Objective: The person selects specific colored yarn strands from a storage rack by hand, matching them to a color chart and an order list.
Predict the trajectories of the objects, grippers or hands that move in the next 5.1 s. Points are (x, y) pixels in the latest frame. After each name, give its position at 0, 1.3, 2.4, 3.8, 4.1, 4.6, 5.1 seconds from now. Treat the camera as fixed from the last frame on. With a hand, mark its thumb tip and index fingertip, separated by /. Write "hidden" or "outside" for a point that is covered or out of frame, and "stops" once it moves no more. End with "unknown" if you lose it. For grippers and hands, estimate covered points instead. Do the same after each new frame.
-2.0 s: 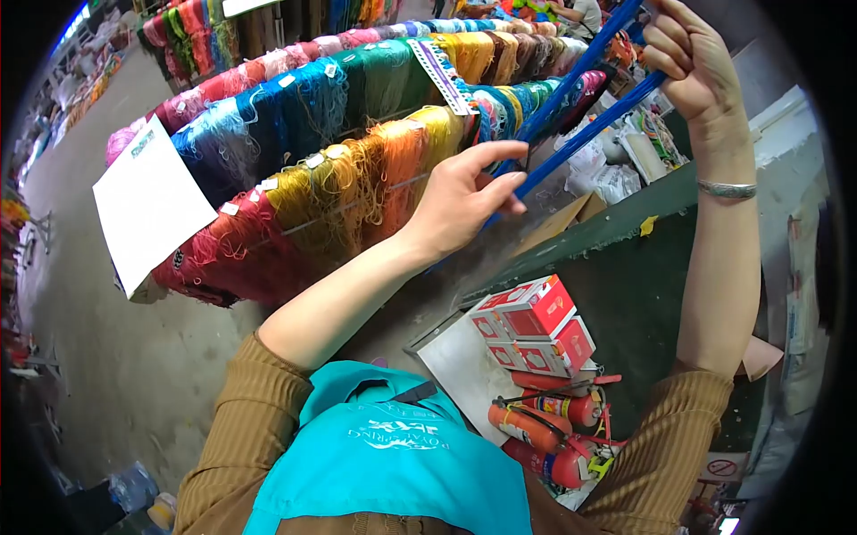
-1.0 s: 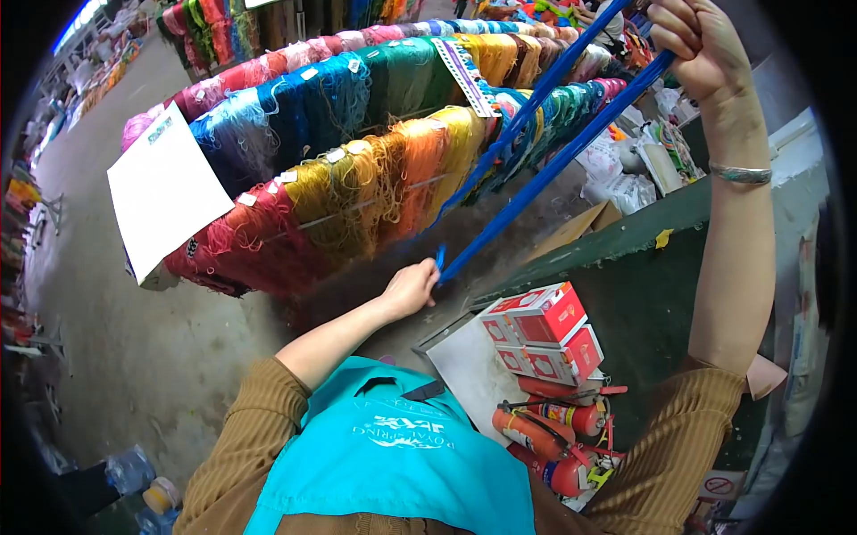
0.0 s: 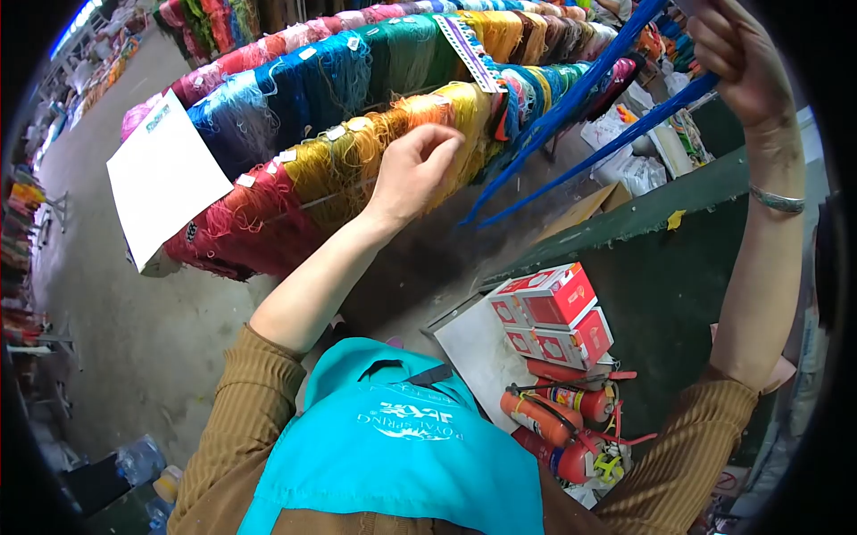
blue yarn bundle: (683, 96) (649, 107) (459, 203) (546, 97) (572, 112) (590, 94) (579, 151)
left hand: (453, 146)/(459, 143) (315, 274)/(316, 276) (388, 200)/(389, 208) (470, 243)/(483, 219) (420, 235)/(423, 245) (348, 242)/(352, 245) (171, 431)/(171, 433)

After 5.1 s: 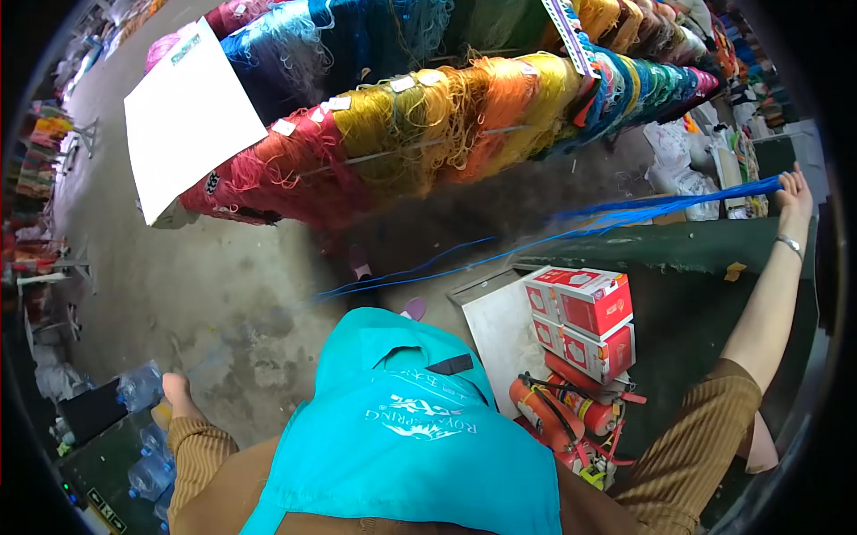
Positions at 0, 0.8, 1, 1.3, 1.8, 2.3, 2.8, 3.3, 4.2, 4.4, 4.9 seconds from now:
blue yarn bundle: (696, 199) (541, 219) (582, 191) (688, 158) (670, 171) (529, 180) (497, 248) (489, 269) (486, 245) stops
left hand: (176, 375)/(176, 377) (451, 121)/(444, 121) (433, 197)/(436, 205) (487, 250)/(485, 258) (474, 146)/(474, 139) (463, 165)/(471, 167) (495, 213)/(522, 228) (497, 238)/(525, 247) (498, 266)/(500, 233) stops
right hand: (797, 166)/(794, 159) (595, 218)/(580, 241) (663, 200)/(635, 236) unknown

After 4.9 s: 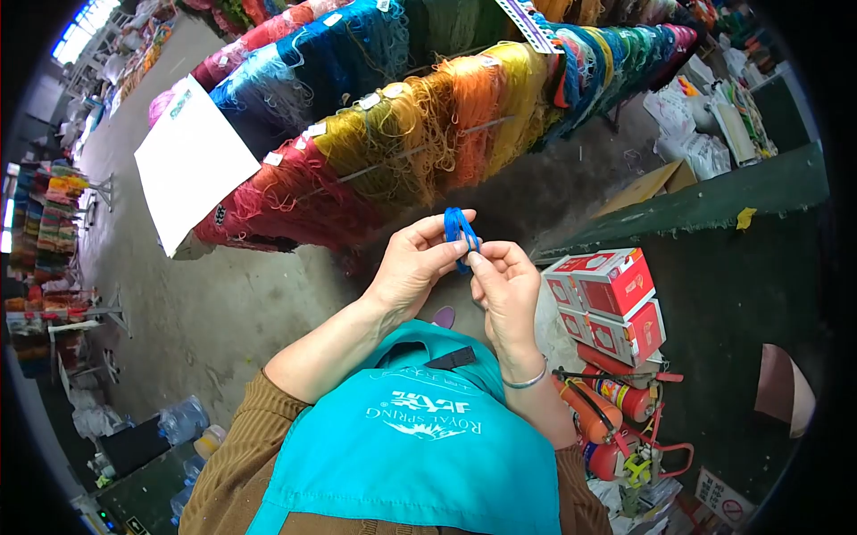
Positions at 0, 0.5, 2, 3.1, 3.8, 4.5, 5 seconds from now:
blue yarn bundle: (457, 227) (457, 230) (472, 249) (481, 239) (477, 238) (470, 243) (472, 244)
left hand: (464, 243)/(467, 214) (466, 244)/(469, 217) (462, 239)/(483, 235) (469, 241)/(481, 236) (474, 243)/(486, 239) stops
right hand: (476, 255)/(480, 252) (483, 255)/(487, 254) (485, 259)/(489, 262) (501, 251)/(497, 249) (489, 253)/(485, 254) (475, 254)/(475, 255) (480, 250)/(478, 250)

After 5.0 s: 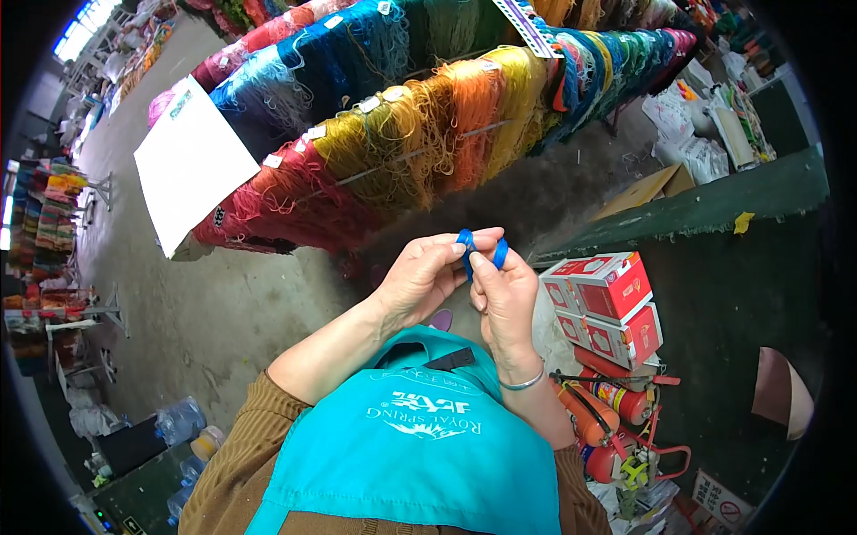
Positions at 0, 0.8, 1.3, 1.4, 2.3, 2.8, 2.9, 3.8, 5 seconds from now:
left hand: (462, 246)/(489, 240) (465, 251)/(487, 240) (457, 245)/(477, 242) (456, 244)/(476, 241) (460, 248)/(474, 238) (454, 247)/(464, 243) (452, 243)/(462, 241) (454, 244)/(480, 237) (461, 249)/(476, 241)
right hand: (479, 255)/(476, 254) (477, 264)/(475, 265) (489, 257)/(489, 256) (492, 254)/(491, 252) (466, 261)/(465, 256) (479, 263)/(484, 261) (497, 252)/(494, 251) (470, 261)/(472, 258) (476, 262)/(476, 262)

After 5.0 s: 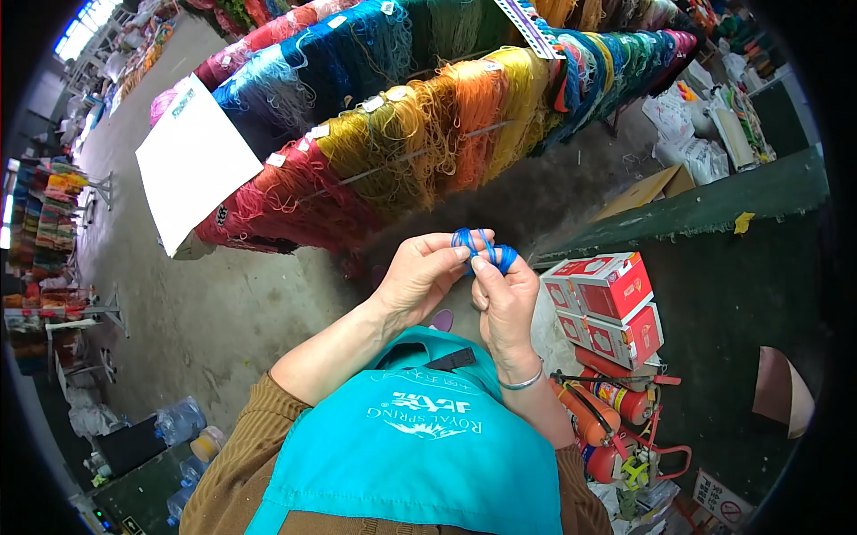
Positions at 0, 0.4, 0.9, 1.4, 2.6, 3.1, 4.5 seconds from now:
blue yarn bundle: (481, 247) (483, 247) (480, 244) (483, 244) (616, 183) (609, 66) outside
left hand: (466, 248)/(480, 240) (464, 245)/(481, 237) (462, 244)/(479, 235) (462, 248)/(480, 236) (620, 191)/(609, 182) (600, 55)/(598, 63) outside
right hand: (480, 260)/(481, 260) (485, 261)/(485, 260) (474, 254)/(477, 254) (486, 256)/(487, 256) (619, 213)/(625, 139) (596, 70)/(603, 39) outside

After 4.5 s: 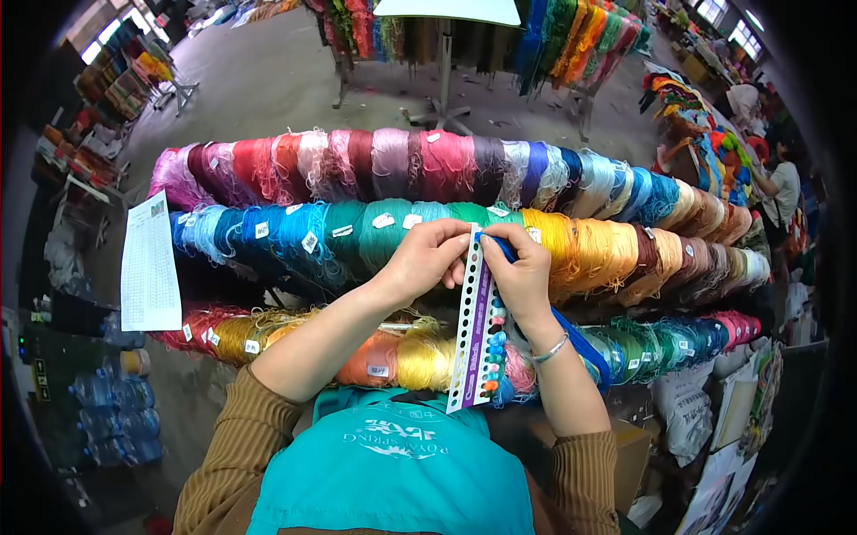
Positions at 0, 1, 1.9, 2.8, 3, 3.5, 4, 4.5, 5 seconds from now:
blue yarn bundle: (501, 247) (470, 219) (442, 224) (369, 199) (311, 215) (354, 238) (376, 240) (306, 229) (283, 194)
white and purple thread organizer card: (475, 321) (450, 303) (455, 313) (457, 311) (455, 311) stops
left hand: (468, 237)/(479, 237) (449, 215)/(450, 221) (418, 223)/(422, 249) (283, 184)/(279, 192) (170, 198)/(172, 203) (393, 243)/(391, 224) (414, 238)/(409, 228) (341, 225)/(332, 226) (281, 182)/(277, 189)
right hand: (486, 241)/(488, 236) (455, 216)/(458, 207) (436, 220)/(458, 214) (439, 210)/(446, 203) (426, 220)/(444, 207) (441, 232)/(445, 218) (464, 229)/(466, 223) (442, 235)/(442, 222) (433, 232)/(430, 218)

